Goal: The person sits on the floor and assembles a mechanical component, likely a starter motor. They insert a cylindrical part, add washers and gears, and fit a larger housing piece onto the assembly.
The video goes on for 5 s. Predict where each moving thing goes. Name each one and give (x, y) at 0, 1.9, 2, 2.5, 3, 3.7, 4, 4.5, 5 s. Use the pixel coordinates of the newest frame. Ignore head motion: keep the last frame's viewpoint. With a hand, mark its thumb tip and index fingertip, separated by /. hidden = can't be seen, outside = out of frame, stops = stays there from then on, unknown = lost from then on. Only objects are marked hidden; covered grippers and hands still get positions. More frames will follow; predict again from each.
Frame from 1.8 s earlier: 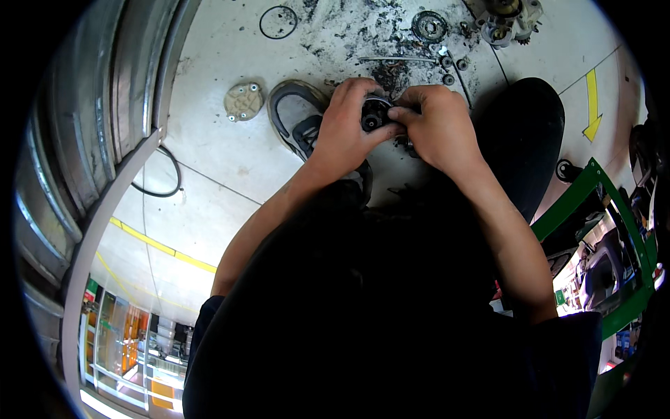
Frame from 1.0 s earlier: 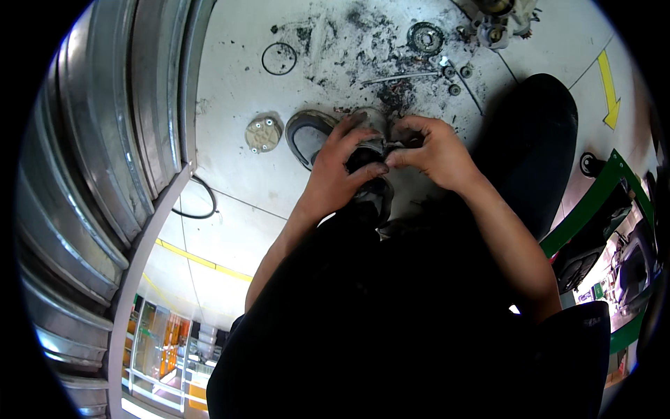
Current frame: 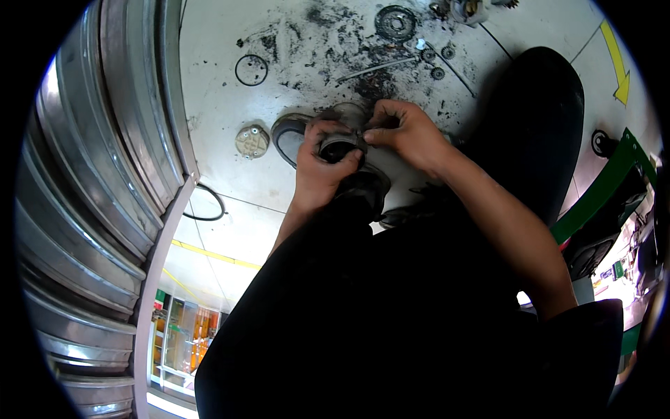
grey cylindrical motor housing: (343, 134) (307, 176) (308, 192) (300, 241) (317, 247) (318, 249) (305, 232) (327, 173) (353, 174)
left hand: (358, 156)/(347, 132) (261, 173)/(277, 151) (278, 198)/(265, 174) (279, 239)/(264, 221) (290, 249)/(282, 231) (295, 253)/(281, 240) (279, 253)/(271, 212) (355, 224)/(304, 135) (346, 217)/(342, 167)
right hand: (366, 137)/(373, 133) (316, 187)/(270, 147) (326, 201)/(279, 166) (331, 261)/(285, 213) (339, 271)/(290, 220) (343, 269)/(286, 222) (329, 244)/(280, 185) (346, 192)/(314, 143) (386, 204)/(362, 111)

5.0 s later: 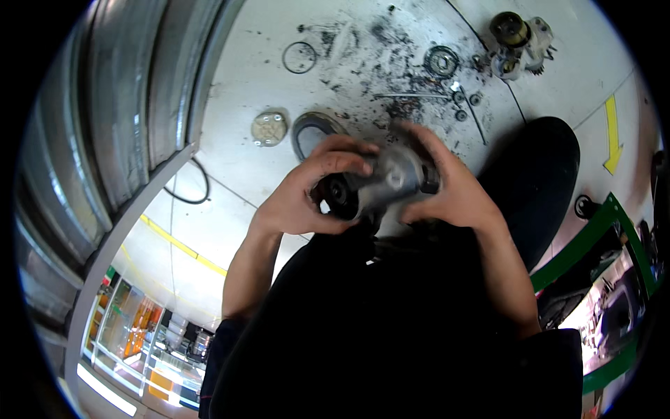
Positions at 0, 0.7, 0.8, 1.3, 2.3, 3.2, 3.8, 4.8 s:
grey cylindrical motor housing: (375, 181) (387, 149) (389, 147) (405, 148) (399, 140) (376, 127) (393, 134) (300, 92)
dark round metal disc with centre hole: (441, 61) (441, 61) (441, 61) (441, 61) (424, 94) (456, 94) (375, 145) (362, 126)
left hand: (353, 223)/(370, 170) (371, 138)/(379, 100) (392, 152)/(384, 103) (410, 171)/(407, 119) (412, 167)/(399, 116) (393, 140)/(367, 97) (406, 155)/(378, 97) (282, 99)/(307, 82)
right hand: (399, 218)/(399, 127) (382, 188)/(411, 122) (390, 188)/(411, 123) (506, 94)/(515, 73) (429, 114)/(435, 74) (451, 125)/(469, 88) (380, 156)/(381, 124) (393, 130)/(398, 120)

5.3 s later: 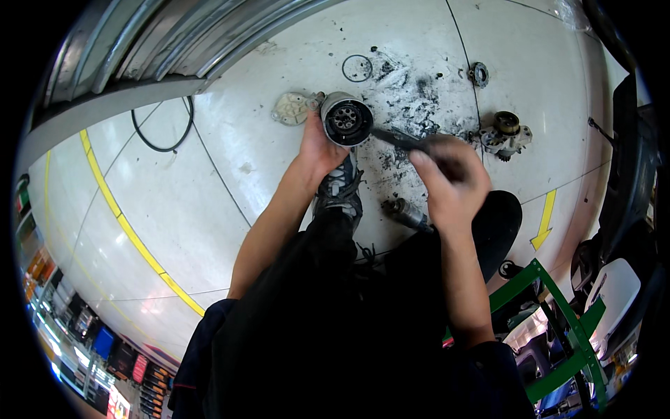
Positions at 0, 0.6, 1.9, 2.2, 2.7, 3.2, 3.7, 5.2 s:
grey cylindrical motor housing: (344, 118) (350, 122) (356, 120) (363, 135) (359, 122) (365, 118) (334, 126) (345, 113)
dark round metal disc with centre hole: (396, 138) (356, 132) (365, 129) (368, 154) (380, 130) (387, 142) (392, 152) (354, 106)
left hand: (310, 99)/(350, 98) (320, 94)/(358, 102) (325, 95)/(359, 98) (342, 97)/(364, 110) (323, 97)/(348, 97) (372, 125)/(371, 93) (299, 99)/(324, 97) (316, 104)/(353, 105)
right hand: (412, 156)/(422, 152) (373, 143)/(392, 120) (363, 147)/(385, 107) (357, 164)/(365, 111) (395, 134)/(413, 112) (451, 128)/(452, 118) (394, 168)/(403, 137) (379, 138)/(368, 118)

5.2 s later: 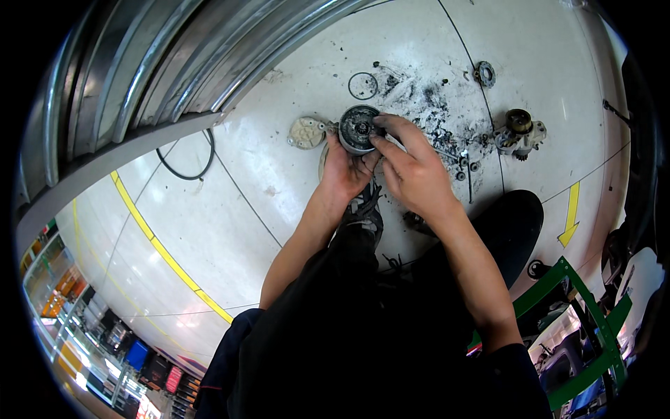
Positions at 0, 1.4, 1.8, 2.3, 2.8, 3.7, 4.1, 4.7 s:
grey cylindrical motor housing: (359, 131) (357, 154) (396, 159) (408, 160) (406, 160) (401, 159) stops
dark round metal disc with centre hole: (361, 128) (359, 174) hidden hidden hidden hidden hidden hidden
perforated silver brush holder plate: (484, 74) (489, 76) (483, 88) (464, 146) (409, 158) (402, 156) stops
left hand: (330, 125)/(366, 122) (330, 129)/(364, 130) (377, 129)/(381, 127) (414, 181)/(408, 131) (409, 177)/(404, 134) (404, 180)/(405, 134) (403, 180)/(403, 133) (403, 176)/(400, 131)
right hand: (389, 156)/(376, 139) (469, 85)/(483, 68) (470, 96)/(479, 77) (448, 158)/(468, 132) (405, 181)/(422, 140) (420, 155)/(422, 127) (408, 156)/(409, 130) (402, 176)/(413, 142)

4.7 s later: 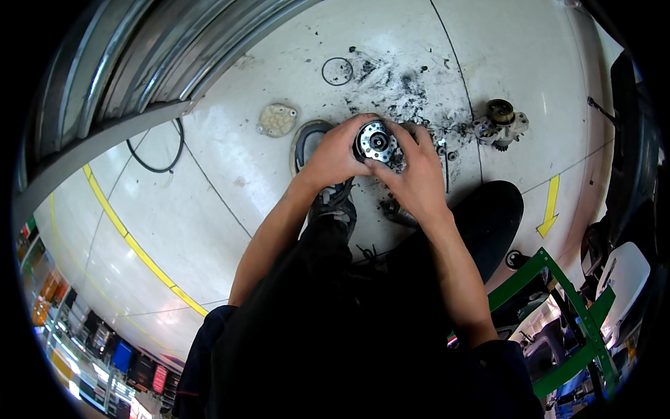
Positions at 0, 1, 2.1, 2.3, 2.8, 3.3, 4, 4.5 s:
grey cylindrical motor housing: (374, 146) (389, 166) (381, 187) (381, 190) (383, 190) (395, 195) (379, 156) (367, 156)
perforated silver brush holder plate: (378, 141) (412, 129) (392, 149) (392, 152) (391, 160) (404, 190) (380, 154) (367, 159)
left hand: (377, 164)/(375, 117) (426, 164)/(410, 125) (417, 237)/(402, 115) (415, 239)/(404, 113) (416, 239)/(408, 120) (410, 238)/(419, 129) (391, 175)/(378, 127) (370, 153)/(364, 131)
right hand: (376, 164)/(388, 129) (429, 122)/(412, 121) (428, 208)/(434, 187) (424, 217)/(432, 202) (411, 231)/(445, 192) (460, 236)/(467, 124) (378, 169)/(389, 136) (375, 167)/(386, 143)

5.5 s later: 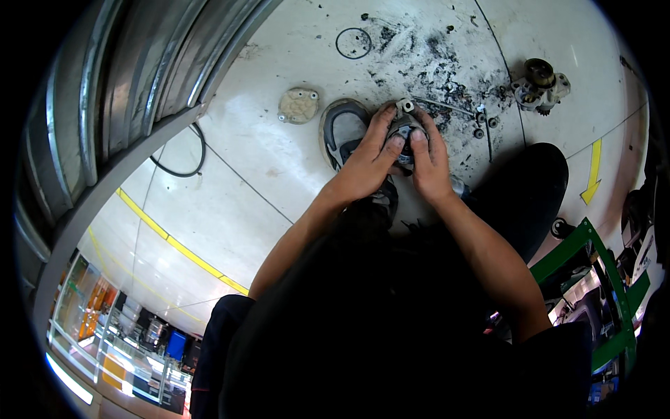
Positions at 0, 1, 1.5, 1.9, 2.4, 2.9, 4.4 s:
perforated silver brush holder plate: (405, 148) (400, 138) (394, 128) (406, 128) (407, 136) (416, 145) (452, 157)
left hand: (398, 140)/(393, 112) (387, 126)/(381, 107) (372, 122)/(378, 106) (376, 119)/(385, 103) (383, 127)/(388, 107) (396, 134)/(398, 111) (396, 133)/(398, 115)
right hand: (412, 131)/(411, 110) (416, 117)/(401, 107) (406, 149)/(417, 98) (402, 154)/(414, 111) (401, 142)/(415, 115) (422, 147)/(430, 126) (452, 167)/(468, 148)

